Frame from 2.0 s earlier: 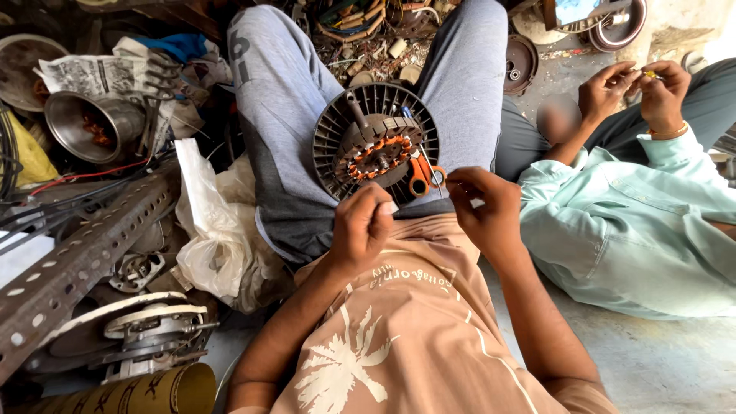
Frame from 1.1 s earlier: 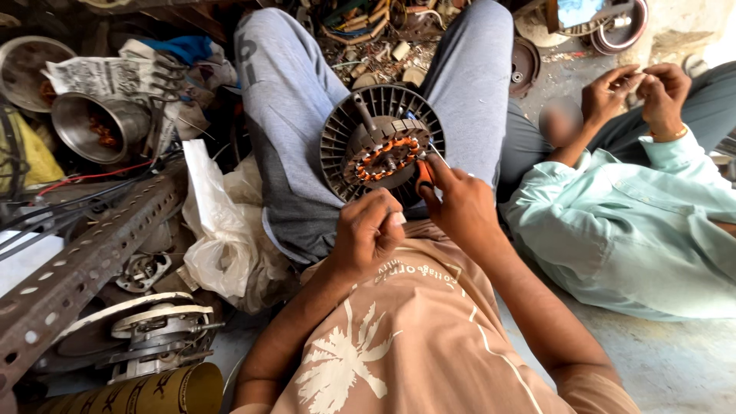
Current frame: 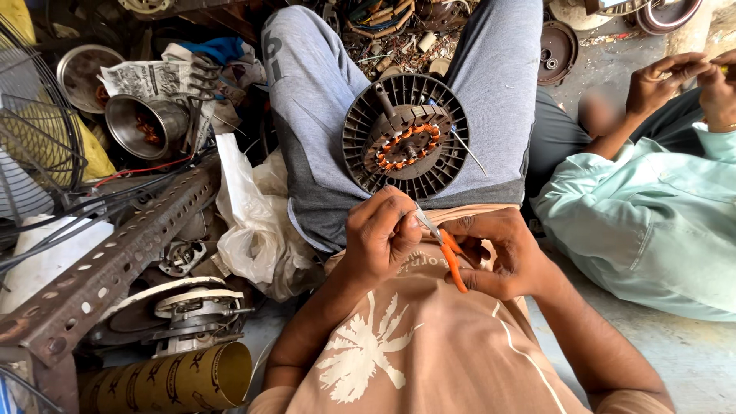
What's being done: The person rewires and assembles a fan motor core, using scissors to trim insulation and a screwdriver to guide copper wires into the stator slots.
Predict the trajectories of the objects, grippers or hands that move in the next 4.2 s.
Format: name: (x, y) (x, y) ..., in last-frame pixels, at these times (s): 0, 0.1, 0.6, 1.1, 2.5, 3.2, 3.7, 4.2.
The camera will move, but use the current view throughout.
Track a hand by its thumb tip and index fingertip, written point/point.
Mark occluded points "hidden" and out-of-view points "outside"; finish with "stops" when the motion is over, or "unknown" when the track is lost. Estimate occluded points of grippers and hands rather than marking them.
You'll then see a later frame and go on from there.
orange-handled scissors: (446, 245) (445, 245) (450, 243) (448, 246) (419, 187) (402, 153) stops
small white insulation paper piece: (414, 212) (414, 211) (412, 210) (413, 210) (402, 202) (412, 183) (411, 143) hidden
left hand: (416, 212)/(411, 213) (416, 210)/(411, 214) (416, 213)/(412, 215) (412, 208)/(413, 204) (401, 197)/(393, 198) (390, 184)/(382, 193) (378, 140)/(381, 119) (397, 147)/(392, 133)
right hand: (453, 280)/(439, 232) (455, 278)/(437, 230) (468, 270)/(448, 232) (459, 275)/(440, 237) (431, 201)/(416, 190) (416, 182)/(422, 174) (420, 142)/(416, 137) (416, 144)/(411, 133)

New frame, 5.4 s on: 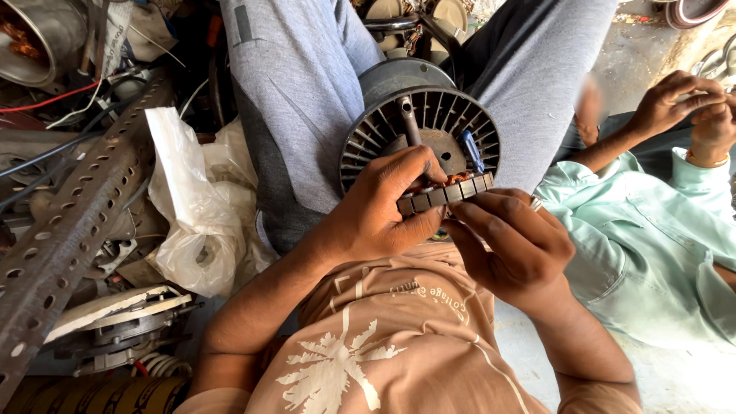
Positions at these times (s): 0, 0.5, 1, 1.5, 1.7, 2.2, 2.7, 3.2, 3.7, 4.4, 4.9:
fan stator with copper coils and shaft: (442, 193) (442, 209) (450, 212) (451, 213) (451, 212) (457, 204) (448, 227) (446, 219) stops
blue-handled screwdriver: (474, 154) (474, 154) (474, 154) (474, 154) (474, 154) (474, 154) (501, 155) (591, 194) (579, 209) (583, 179) (606, 180)
left hand: (437, 211)/(436, 182) (440, 222)/(430, 191) (434, 210)/(430, 187) (445, 214)/(436, 192) (443, 216)/(441, 187) (450, 220)/(451, 181) (454, 264)/(451, 228) (456, 264)/(448, 220) (452, 268)/(449, 227) (452, 259)/(452, 229) (449, 261)/(450, 231)
right hand: (447, 216)/(461, 206) (462, 213)/(490, 202) (467, 216)/(488, 216) (459, 222)/(491, 219) (448, 251)/(467, 232) (479, 231)/(483, 212) (505, 179)/(511, 148) (572, 206)/(599, 176) (590, 232)/(577, 215) (572, 199)/(577, 176) (568, 213)/(563, 198)

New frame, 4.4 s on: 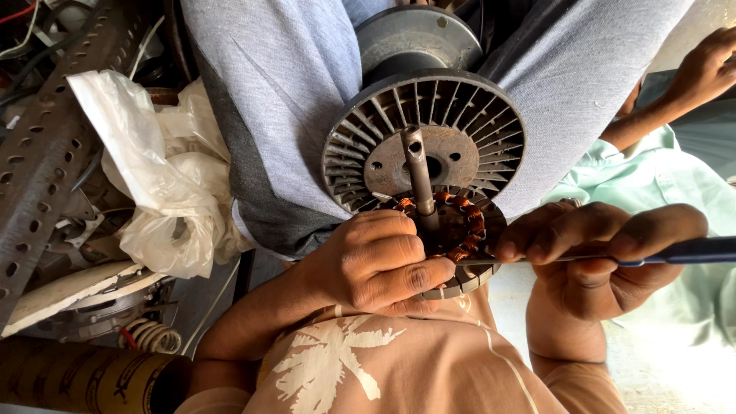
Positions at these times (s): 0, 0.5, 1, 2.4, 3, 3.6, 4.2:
fan stator with copper coils and shaft: (443, 238) (443, 237) (438, 214) (463, 247) (462, 272) (451, 248) (338, 177)
blue-handled screwdriver: (633, 258) (675, 298) (601, 366) (623, 203) (575, 238) (493, 195) hidden
left hand: (447, 306)/(451, 267) (444, 309)/(449, 267) (419, 285)/(417, 244) (457, 305)/(446, 248) (439, 266)/(431, 241) (421, 240)/(405, 202) (339, 172)/(313, 157)
right hand: (607, 261)/(621, 235) (602, 298)/(601, 279) (525, 324)/(556, 312) (558, 234)/(560, 216) (566, 200)/(574, 200) (466, 203)/(476, 195) (481, 244)/(480, 228)

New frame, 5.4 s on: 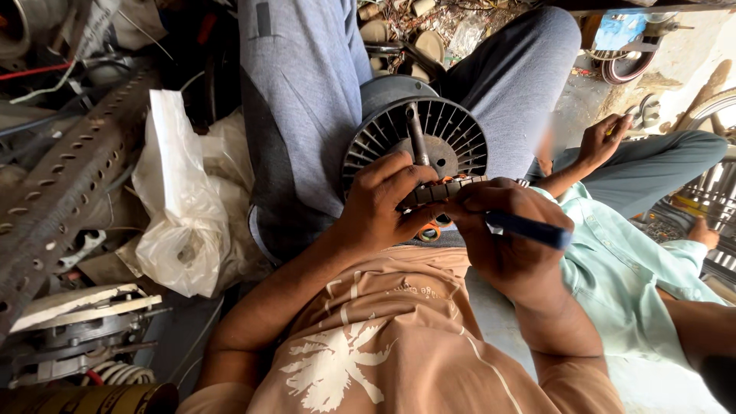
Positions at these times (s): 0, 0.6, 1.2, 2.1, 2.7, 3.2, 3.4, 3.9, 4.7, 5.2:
blue-handled screwdriver: (512, 224) (531, 232) (549, 256) (448, 172) stops
small white insulation paper piece: hidden hidden hidden hidden (435, 272) (458, 213) hidden hidden hidden hidden
left hand: (445, 207)/(433, 176) (450, 212)/(433, 181) (431, 214)/(421, 178) (396, 280)/(411, 250) (433, 265)/(427, 263) (430, 215)/(419, 192) (426, 217)/(424, 188) (422, 219)/(422, 191) (420, 217)/(420, 190) (418, 213)/(420, 186)
right hand: (458, 205)/(478, 204) (463, 210)/(489, 209) (517, 233)/(548, 218) (409, 287)/(424, 276) (429, 273)/(443, 268) (467, 214)/(477, 222) (460, 214)/(456, 214) (446, 208)/(446, 207) (443, 206)/(442, 205) (436, 203)/(437, 201)

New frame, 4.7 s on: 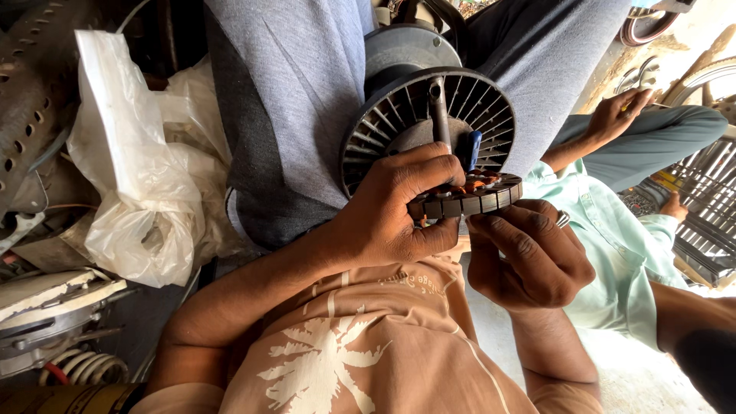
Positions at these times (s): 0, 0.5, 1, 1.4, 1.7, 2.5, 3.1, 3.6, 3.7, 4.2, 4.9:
fan stator with copper coils and shaft: (465, 198) (465, 195) (468, 191) (460, 196) (464, 198) (462, 197) (473, 207) (460, 198) (459, 213) (471, 230) (474, 226)
blue-handled screwdriver: (473, 152) (473, 152) (473, 152) (473, 152) (473, 152) (473, 152) (473, 152) (473, 152) (473, 152) (473, 152) (578, 268)
left hand: (454, 221)/(458, 190) (451, 215)/(458, 184) (455, 213)/(456, 180) (465, 227)/(450, 186) (470, 232)/(451, 195) (465, 229)/(453, 189) (470, 240)/(472, 186) (451, 237)/(432, 137) (455, 259)/(432, 148) (473, 294)/(447, 168) (481, 299)/(458, 168)
right hand: (479, 207)/(481, 209) (472, 204)/(478, 205) (486, 208)/(482, 199) (480, 212)/(510, 214) (474, 217)/(514, 214) (468, 219)/(501, 226) (486, 231)/(493, 223) (517, 240)/(541, 217) (468, 247)/(485, 238) (467, 218)/(495, 192) (556, 266)/(602, 267)

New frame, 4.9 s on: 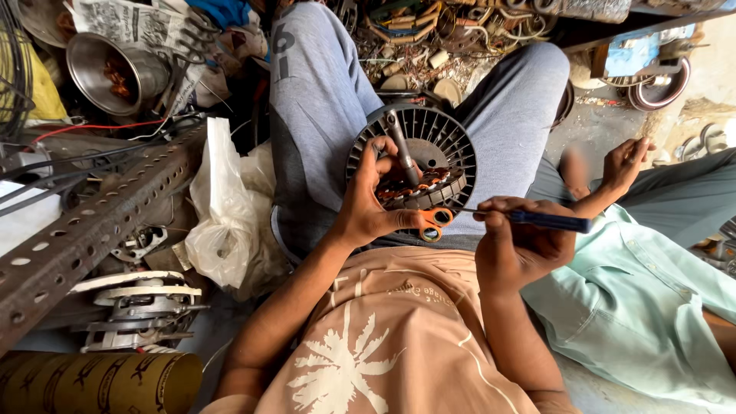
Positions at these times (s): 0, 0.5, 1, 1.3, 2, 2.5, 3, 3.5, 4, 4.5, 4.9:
fan stator with copper coils and shaft: (420, 189) (414, 181) (419, 155) (421, 155) (423, 175) (417, 172) (417, 170) (396, 145) (406, 178) (414, 173) (424, 180)
orange-handled scissors: (432, 222) (432, 222) (432, 222) (432, 222) hidden hidden hidden (428, 217) (523, 143) hidden hidden
blue-handled screwdriver: (520, 216) (544, 283) (564, 144) (531, 148) (526, 181) (515, 178) (509, 144) (476, 175) stops
left hand: (416, 225)/(399, 149) (435, 234)/(401, 145) (434, 206)/(416, 158) (433, 205)/(417, 161) (447, 218)/(414, 151) (441, 214)/(407, 148) (441, 216)/(406, 151) (422, 191)/(386, 146) (419, 221)/(408, 179) (433, 220)/(406, 196) (422, 199)/(401, 208)
right hand: (496, 215)/(538, 210) (501, 252)/(535, 259) (537, 160)/(553, 151) (513, 153)/(530, 144) (516, 177)/(522, 174) (505, 168)/(514, 170) (495, 149)/(497, 151) (438, 240)/(440, 208) (530, 168)/(545, 152) outside (482, 204)/(491, 181)

